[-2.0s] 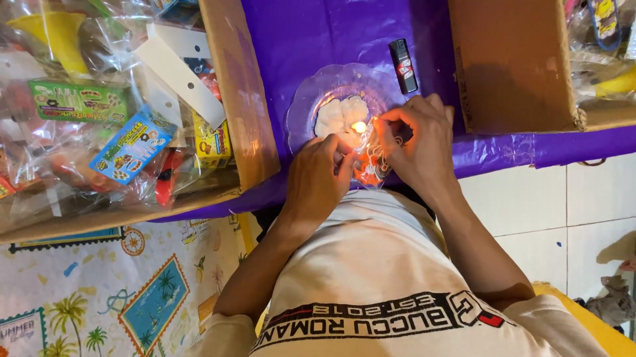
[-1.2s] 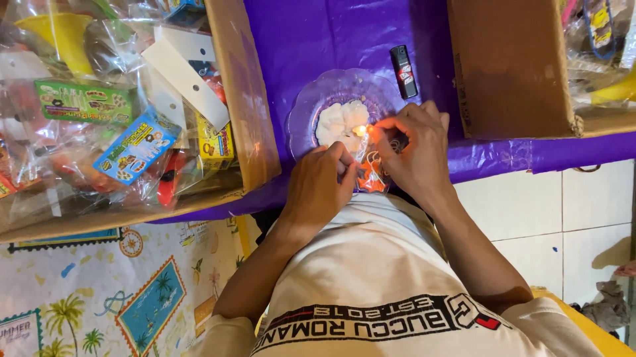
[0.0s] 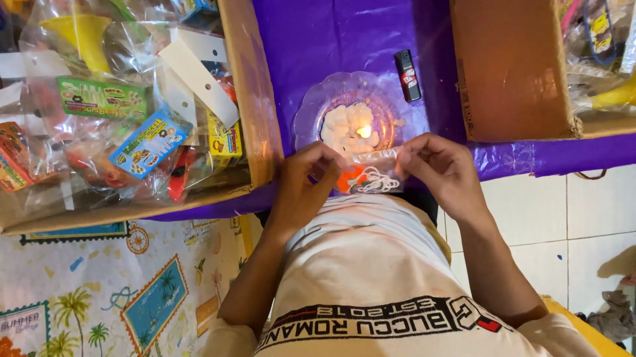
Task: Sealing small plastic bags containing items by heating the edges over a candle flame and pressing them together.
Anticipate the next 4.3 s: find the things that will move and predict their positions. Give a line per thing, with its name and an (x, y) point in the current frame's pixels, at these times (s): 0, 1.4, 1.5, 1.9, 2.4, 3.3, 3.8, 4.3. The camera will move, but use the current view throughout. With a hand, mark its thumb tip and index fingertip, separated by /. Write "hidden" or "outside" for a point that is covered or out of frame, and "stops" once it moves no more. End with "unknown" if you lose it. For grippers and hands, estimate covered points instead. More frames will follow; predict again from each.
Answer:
small clear plastic bag with orange toy and white string: (368, 175) (381, 168) (377, 167) (363, 184) (360, 182) (377, 176) (399, 162) (388, 160)
left hand: (341, 161)/(346, 167) (356, 140)/(357, 149) (353, 143)/(352, 151) (346, 160)/(348, 166) (348, 157)/(348, 166) (354, 157)/(356, 167) (380, 176)/(376, 174) (363, 162)/(353, 174)
right hand: (398, 160)/(394, 159) (421, 157)/(415, 169) (415, 158)/(411, 170) (386, 162)/(387, 150) (361, 168)/(363, 169) (400, 152)/(400, 155) (410, 126)/(410, 128) (400, 121)/(403, 126)

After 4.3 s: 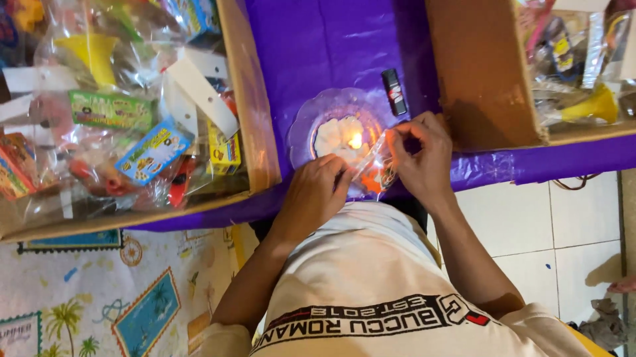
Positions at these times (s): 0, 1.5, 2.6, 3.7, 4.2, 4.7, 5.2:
small clear plastic bag with orange toy and white string: (378, 169) (366, 172) (369, 193) (360, 182) (350, 180) (363, 176) (372, 178)
left hand: (354, 171)/(345, 182) (340, 171)/(331, 183) (360, 182)/(356, 191) (341, 165)/(343, 175) (332, 156)/(339, 163) (340, 151)/(340, 163) (352, 152)/(348, 164)
right hand: (388, 132)/(390, 136) (374, 135)/(381, 140) (378, 161)/(374, 155) (375, 165)/(373, 159) (378, 169)/(373, 169) (395, 162)/(390, 166) (402, 163)/(403, 172)

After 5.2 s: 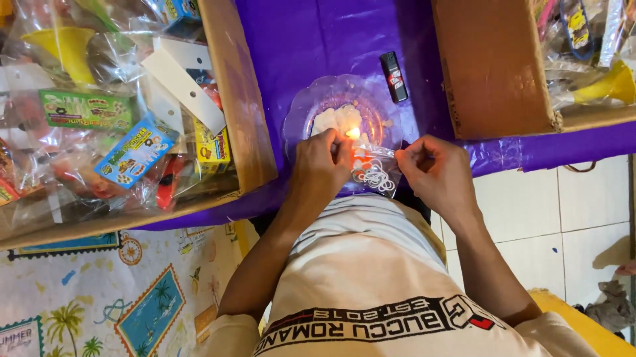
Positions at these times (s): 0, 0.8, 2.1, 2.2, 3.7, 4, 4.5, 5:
small clear plastic bag with orange toy and white string: (373, 170) (351, 174) (354, 190) (354, 190) (361, 170) (366, 176) (364, 193) (366, 178)
left hand: (351, 143)/(346, 156) (333, 145)/(330, 158) (348, 159)/(345, 171) (346, 157)/(345, 170) (337, 141)/(338, 150) (347, 149)/(346, 156) (353, 166)/(353, 169) (340, 159)/(341, 160)
right hand: (404, 153)/(405, 162) (387, 157)/(387, 156) (358, 171)/(358, 172) (358, 170)/(358, 173) (385, 156)/(387, 168) (392, 164)/(393, 176) (362, 162)/(360, 156) (392, 166)/(389, 164)

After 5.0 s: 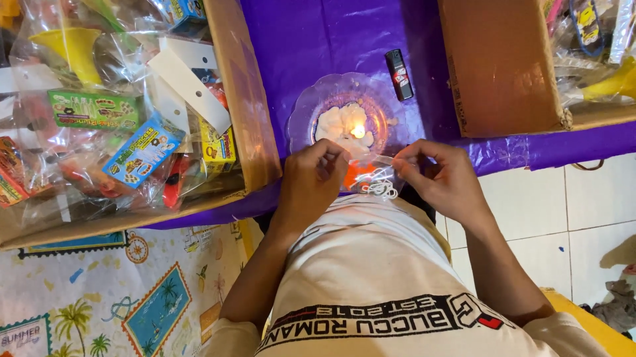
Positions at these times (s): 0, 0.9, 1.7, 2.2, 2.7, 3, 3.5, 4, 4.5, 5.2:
small clear plastic bag with orange toy and white string: (372, 177) (377, 153) (378, 154) (369, 166) (374, 173) (375, 176) (381, 166) (375, 160) (373, 172) (372, 168)
left hand: (346, 158)/(346, 159) (344, 142)/(343, 151) (345, 149)/(340, 157) (335, 163)/(331, 174) (364, 162)/(359, 160) (372, 171)/(370, 170) (362, 162)/(360, 164) (355, 157)/(348, 165) (351, 171)/(347, 179) (350, 165)/(345, 174)
right hand: (398, 165)/(395, 162) (401, 121)/(398, 121) (397, 119)/(398, 120) (379, 134)/(384, 134) (383, 148)/(386, 145) (382, 152)/(384, 152) (388, 126)/(390, 127) (378, 123)/(383, 127) (373, 138)/(378, 140) (374, 134)/(378, 134)

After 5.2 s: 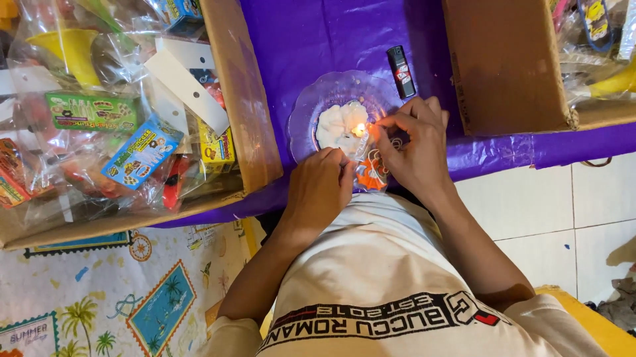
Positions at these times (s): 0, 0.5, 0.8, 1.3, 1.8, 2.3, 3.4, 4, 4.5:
small clear plastic bag with orange toy and white string: (374, 167) (376, 178) (371, 179) (381, 180) (387, 164) (379, 150) (372, 163) (366, 179) (350, 172)
left hand: (351, 164)/(347, 173) (376, 172)/(371, 151) (371, 159)/(368, 158) (363, 172)/(367, 168) (366, 167)/(364, 170) (358, 149)/(351, 156) (347, 163)/(341, 176) (367, 161)/(367, 161) (347, 165)/(362, 154)
right hand: (376, 132)/(380, 133) (375, 152)/(382, 153) (375, 160)/(378, 156) (392, 152)/(390, 151) (400, 131)/(398, 124) (390, 111)/(394, 111) (376, 127)/(383, 131) (373, 156)/(376, 154) (364, 154)/(369, 136)

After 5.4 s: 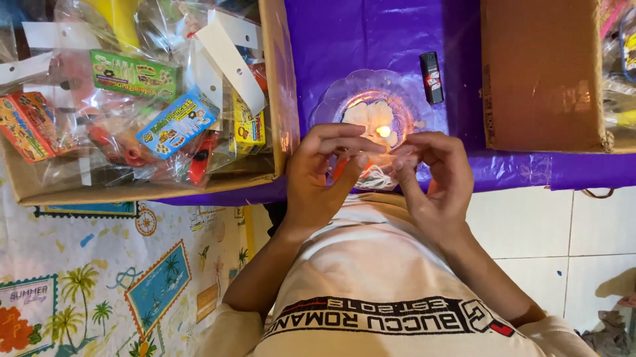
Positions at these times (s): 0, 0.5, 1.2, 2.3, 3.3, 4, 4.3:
small clear plastic bag with orange toy and white string: (370, 173) (381, 172) (385, 160) (398, 170) (389, 176) (393, 179) (389, 173)
left hand: (369, 158)/(364, 131) (369, 155)/(374, 139) (359, 131)/(352, 142) (377, 139)/(371, 146) (380, 160)/(377, 166) (374, 156)/(377, 164) (368, 146)/(374, 150)
right hand: (395, 157)/(407, 138) (412, 155)/(402, 153) (414, 142)/(410, 149) (431, 158)/(430, 167) (409, 160)/(408, 159) (418, 148)/(411, 162) (410, 157)/(407, 156)

